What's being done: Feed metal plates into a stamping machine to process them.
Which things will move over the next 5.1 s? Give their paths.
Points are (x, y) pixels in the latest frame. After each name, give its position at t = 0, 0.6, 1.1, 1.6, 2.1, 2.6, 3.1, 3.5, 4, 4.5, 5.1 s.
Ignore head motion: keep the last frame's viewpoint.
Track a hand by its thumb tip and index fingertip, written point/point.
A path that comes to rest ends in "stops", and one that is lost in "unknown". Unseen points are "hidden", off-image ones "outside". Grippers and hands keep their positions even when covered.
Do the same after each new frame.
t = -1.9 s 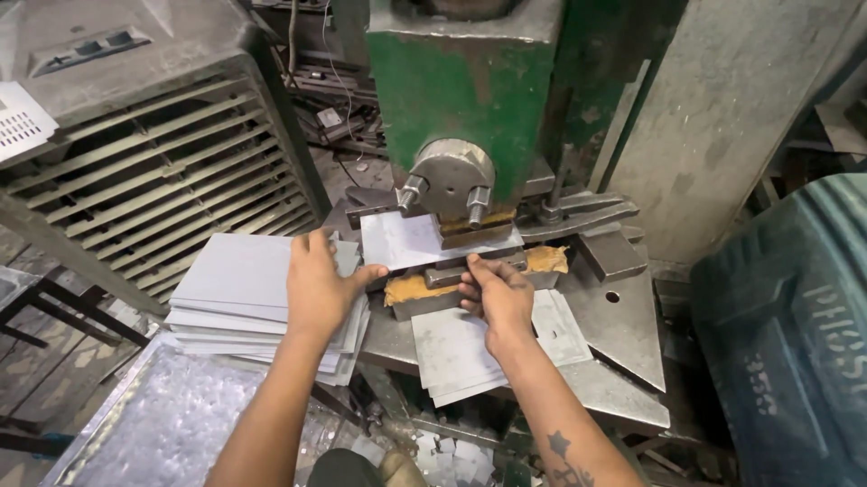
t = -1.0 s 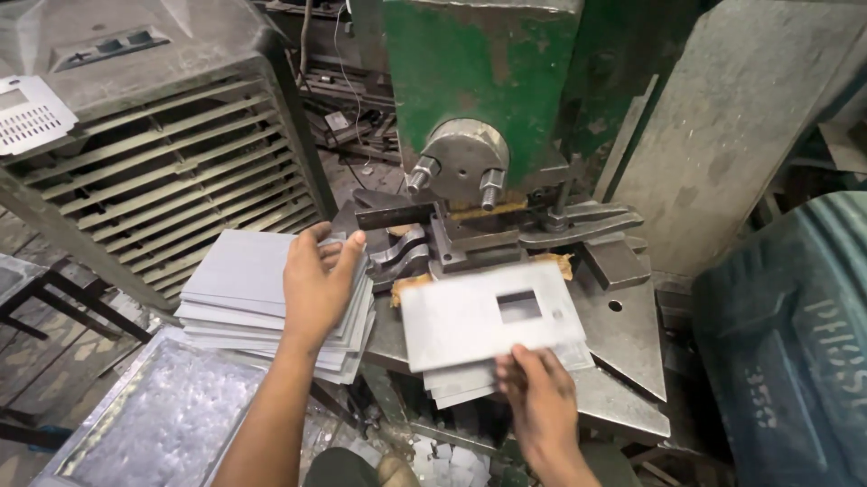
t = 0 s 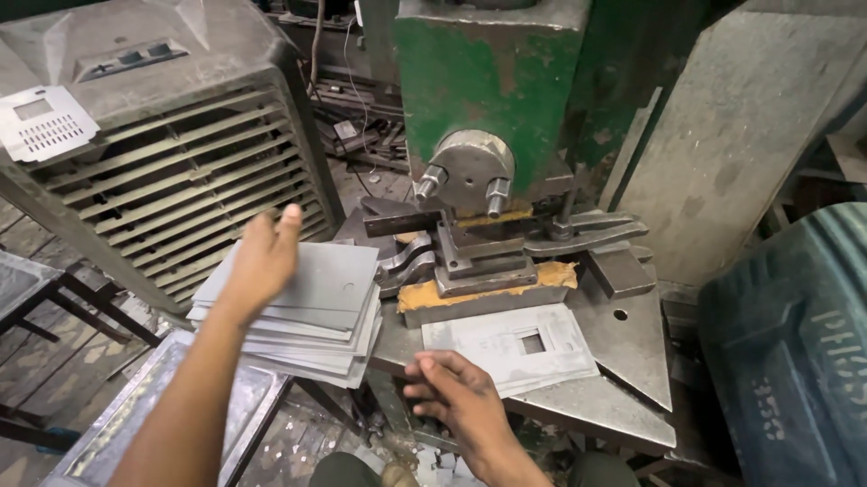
grey rectangular metal plate: (289, 280) (384, 306) (448, 255) (453, 247) stops
left hand: (293, 209)/(274, 216) (386, 274)/(355, 255) (385, 297)/(348, 259) (376, 304)/(341, 255) (364, 300)/(332, 260) (401, 291)/(351, 238) (403, 290)/(349, 250) (402, 287)/(348, 250) (401, 286)/(347, 249) (401, 283)/(348, 245) (407, 292)/(361, 256)
right hand: (429, 362)/(416, 359) (449, 338)/(437, 338) (525, 271)/(516, 275) (487, 270)/(484, 274) (486, 266)/(485, 276) (487, 270)/(484, 284) (507, 267)/(503, 280) stops

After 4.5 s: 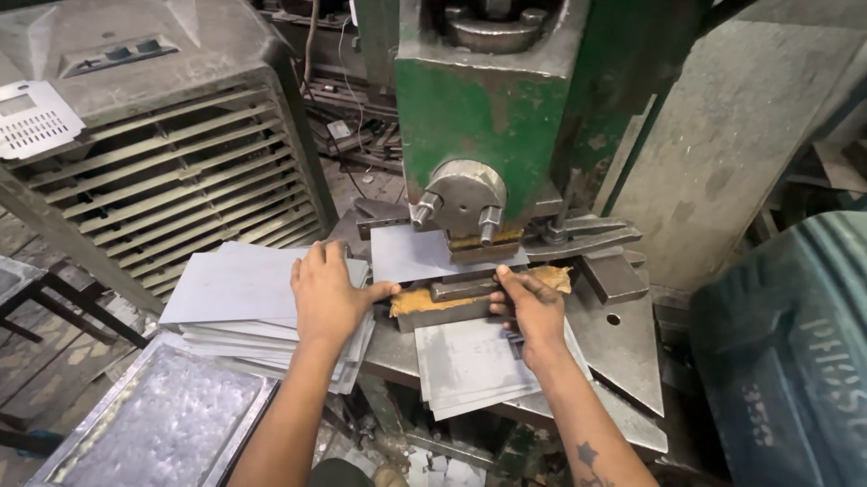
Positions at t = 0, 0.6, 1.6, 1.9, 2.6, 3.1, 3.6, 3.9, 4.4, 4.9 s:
grey rectangular metal plate: (446, 252) (443, 253) (444, 254) (448, 262) (499, 351) (497, 361) stops
grey rectangular metal plate: (257, 288) (257, 288) (257, 288) (257, 288) (257, 288) (257, 288) (262, 285) (325, 300) (456, 313) (449, 271)
left hand: (397, 288)/(343, 249) (402, 297)/(356, 259) (407, 303)/(363, 256) (414, 309)/(348, 238) (408, 283)/(339, 232) (389, 263)/(337, 231) (289, 225)/(253, 209) (353, 231)/(328, 229) (378, 249)/(357, 237) (404, 291)/(362, 236)
right hand: (502, 272)/(497, 282) (501, 271)/(499, 281) (499, 278)/(492, 286) (486, 269)/(484, 271) (529, 372)/(526, 399) (487, 373)/(486, 396) (449, 347)/(440, 360) (407, 337)/(401, 323) (513, 292)/(512, 298) (497, 270)/(494, 274)

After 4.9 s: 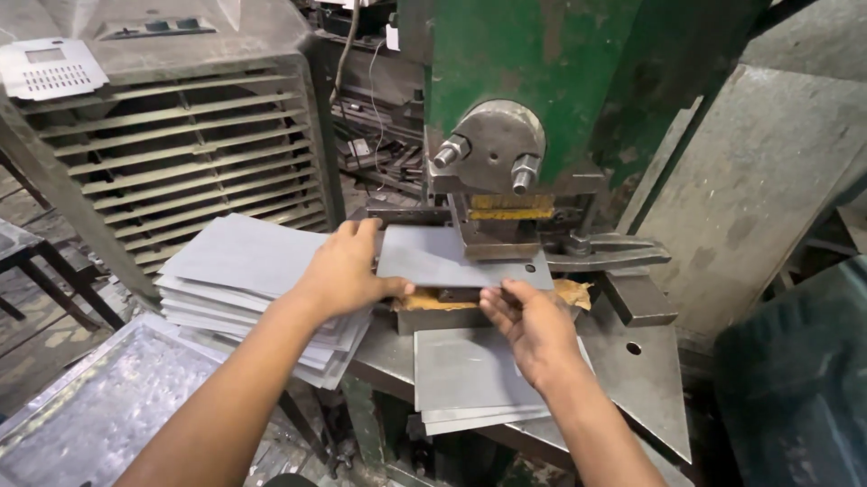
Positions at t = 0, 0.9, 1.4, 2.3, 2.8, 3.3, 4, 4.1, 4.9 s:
grey rectangular metal plate: (463, 260) (455, 245) (460, 246) (462, 247) (463, 245) (463, 248) (480, 286) (498, 313) (502, 367)
grey rectangular metal plate: (260, 258) (260, 258) (260, 258) (260, 258) (260, 258) (260, 258) (260, 258) (260, 258) (369, 307)
left hand: (410, 291)/(373, 230) (401, 297)/(367, 207) (407, 290)/(359, 217) (411, 285)/(361, 219) (413, 280)/(376, 245) (419, 263)/(373, 244) (387, 217)/(357, 209) (385, 214)/(356, 209) (381, 220)/(381, 232)
right hand: (511, 282)/(507, 287) (497, 271)/(499, 284) (506, 274)/(507, 289) (506, 272)/(507, 286) (506, 273)/(510, 288) (512, 272)/(507, 275) (512, 305)/(505, 304) (532, 352)/(520, 357) (436, 338)/(426, 340)

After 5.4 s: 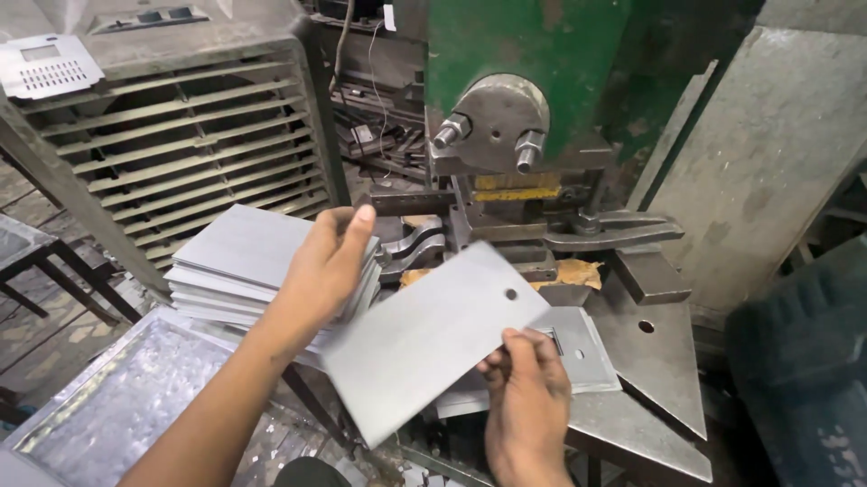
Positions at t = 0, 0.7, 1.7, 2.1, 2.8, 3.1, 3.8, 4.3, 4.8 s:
grey rectangular metal plate: (433, 338) (462, 228) (466, 230) (467, 231) (469, 230) (475, 253) hidden hidden hidden
grey rectangular metal plate: (267, 250) (267, 250) (267, 250) (267, 250) (267, 250) (267, 250) (278, 253) (435, 286) (458, 239)
left hand: (364, 211)/(357, 217) (405, 262)/(362, 212) (406, 265)/(356, 209) (407, 265)/(355, 209) (408, 253)/(352, 199) (398, 229)/(343, 196) (286, 176)/(277, 199) (386, 210)/(368, 206) (377, 221)/(348, 217)
right hand: (511, 332)/(510, 335) (510, 250)/(506, 265) (513, 253)/(509, 268) (515, 252)/(510, 268) (516, 253)/(514, 265) (529, 272)/(524, 274) (517, 376)/(509, 393) (496, 310)/(490, 311) (511, 261)/(505, 265)

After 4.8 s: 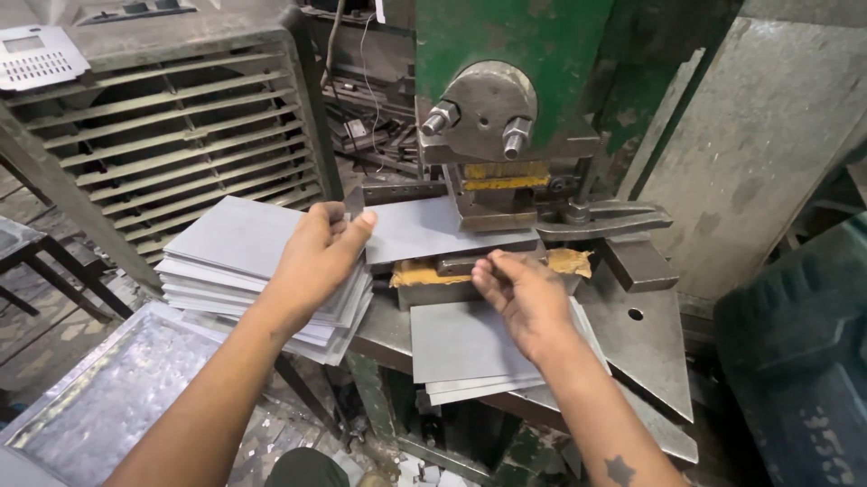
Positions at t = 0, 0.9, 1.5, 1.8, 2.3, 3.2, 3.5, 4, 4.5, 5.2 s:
grey rectangular metal plate: (450, 231) (458, 225) (459, 224) (458, 219) (458, 225) (507, 343) stops
grey rectangular metal plate: (257, 242) (257, 242) (257, 242) (257, 242) (257, 242) (257, 242) (258, 245) (242, 257) (256, 263) (465, 264)
left hand: (368, 215)/(340, 212) (393, 262)/(342, 207) (394, 258)/(337, 222) (396, 254)/(338, 203) (342, 193)/(319, 198) (372, 249)/(342, 236) (366, 243)/(340, 232) (355, 242)/(327, 236) (276, 218)/(228, 194) (391, 233)/(350, 217)
right hand: (503, 253)/(497, 258) (496, 244)/(496, 260) (496, 245)/(498, 260) (496, 242)/(498, 259) (505, 238)/(503, 243) (541, 355)/(537, 375) (536, 359)/(534, 373) (532, 361)/(533, 369) (512, 368)/(498, 380) (536, 269)/(530, 271)

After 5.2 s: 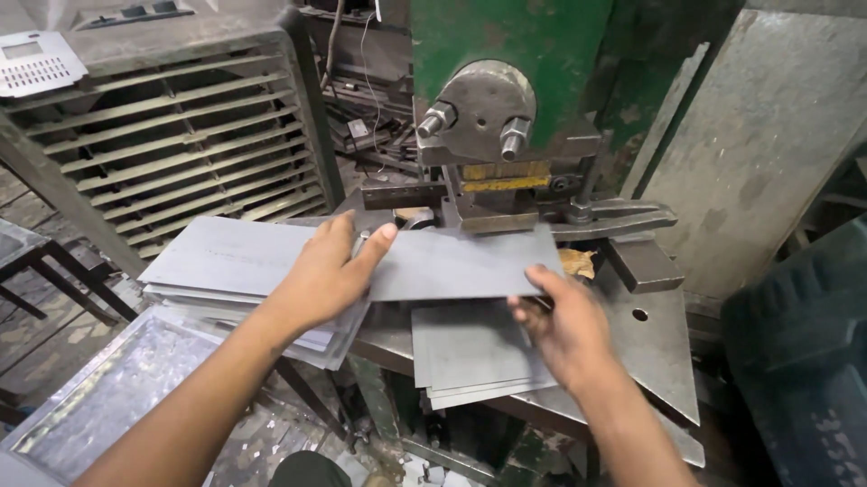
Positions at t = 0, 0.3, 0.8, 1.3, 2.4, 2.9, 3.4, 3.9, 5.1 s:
grey rectangular metal plate: (463, 264) (455, 231) (455, 222) (459, 223) (460, 224) (457, 224) (489, 277) (510, 338) (505, 343)
grey rectangular metal plate: (244, 261) (244, 261) (244, 261) (244, 261) (244, 261) (244, 261) (244, 261) (250, 259) (450, 239)
left hand: (388, 233)/(349, 217) (394, 262)/(342, 204) (389, 258)/(348, 188) (398, 260)/(343, 196) (399, 258)/(341, 202) (404, 256)/(362, 230) (374, 210)/(348, 223) (248, 174)/(238, 189) (407, 261)/(352, 207)
right hand: (537, 268)/(531, 269) (520, 260)/(515, 262) (503, 243)/(503, 259) (511, 246)/(511, 264) (512, 244)/(512, 262) (511, 246)/(509, 260) (539, 288)/(536, 293) (561, 349)/(555, 379) (523, 260)/(516, 261)

